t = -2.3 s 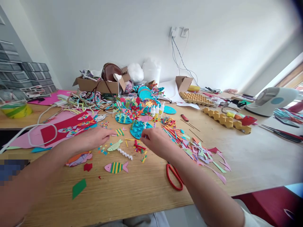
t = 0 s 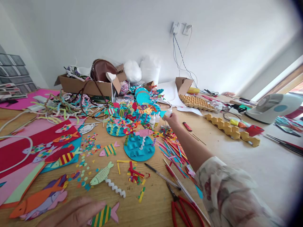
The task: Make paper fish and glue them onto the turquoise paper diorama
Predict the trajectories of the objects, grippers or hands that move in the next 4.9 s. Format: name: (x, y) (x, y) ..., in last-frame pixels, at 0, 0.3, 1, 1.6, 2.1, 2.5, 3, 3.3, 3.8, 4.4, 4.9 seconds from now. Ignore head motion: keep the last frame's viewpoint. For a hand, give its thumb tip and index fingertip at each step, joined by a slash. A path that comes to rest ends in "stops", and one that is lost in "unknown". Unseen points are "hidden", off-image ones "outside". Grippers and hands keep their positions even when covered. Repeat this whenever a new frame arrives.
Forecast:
white glue bottle with yellow label: (168, 114) (187, 123) outside (151, 189) (178, 152) (159, 145) (146, 139) (144, 139) (137, 139) (134, 140) (133, 139)
right hand: (164, 118)/(167, 117) (183, 129)/(183, 127) outside/(126, 218) (153, 212)/(158, 190) (190, 163)/(186, 158) (161, 153)/(162, 144) (144, 145)/(147, 139) (141, 145)/(144, 138) (131, 145)/(135, 139) (128, 145)/(132, 138) (128, 145)/(132, 141)

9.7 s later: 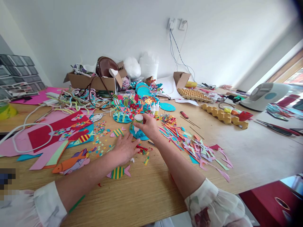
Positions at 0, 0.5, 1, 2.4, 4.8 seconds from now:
white glue bottle with yellow label: (138, 120) (137, 121) (136, 121) (150, 120) hidden
right hand: (134, 123)/(137, 121) (133, 123)/(136, 120) (133, 124)/(136, 120) (149, 117)/(151, 118) unknown

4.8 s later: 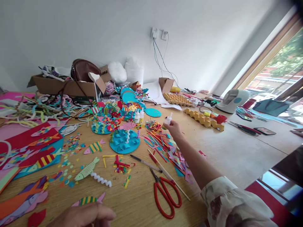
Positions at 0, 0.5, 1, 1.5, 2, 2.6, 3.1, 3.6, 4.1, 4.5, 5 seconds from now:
light green paper fish on white spiral stem: (88, 170) (88, 170) (88, 170) (88, 170) (79, 175) (99, 144) (107, 151) (107, 142) (111, 143) (112, 139) (115, 142)

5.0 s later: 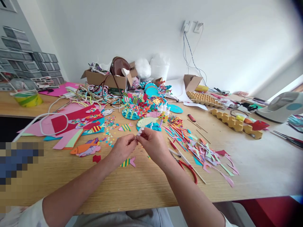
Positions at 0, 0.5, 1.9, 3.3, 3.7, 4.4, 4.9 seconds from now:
light green paper fish on white spiral stem: (146, 122) (147, 126) (150, 117) (145, 121) stops
left hand: (138, 140)/(136, 146) (138, 141)/(136, 144) (145, 130)/(143, 136) (133, 136)/(143, 134) (137, 135)/(143, 134) (135, 135)/(143, 134) (134, 135)/(143, 134)
right hand: (138, 136)/(139, 140) (139, 137)/(139, 140) (145, 128)/(145, 131) stops

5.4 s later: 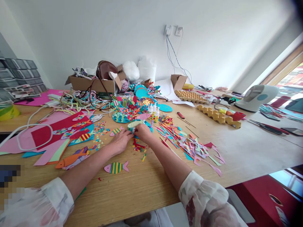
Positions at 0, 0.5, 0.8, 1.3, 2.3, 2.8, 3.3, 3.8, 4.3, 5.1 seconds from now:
right hand: (135, 133)/(134, 132) (135, 131)/(134, 132) (135, 132)/(133, 132) (139, 135)/(138, 136) (137, 178)/(132, 181) stops

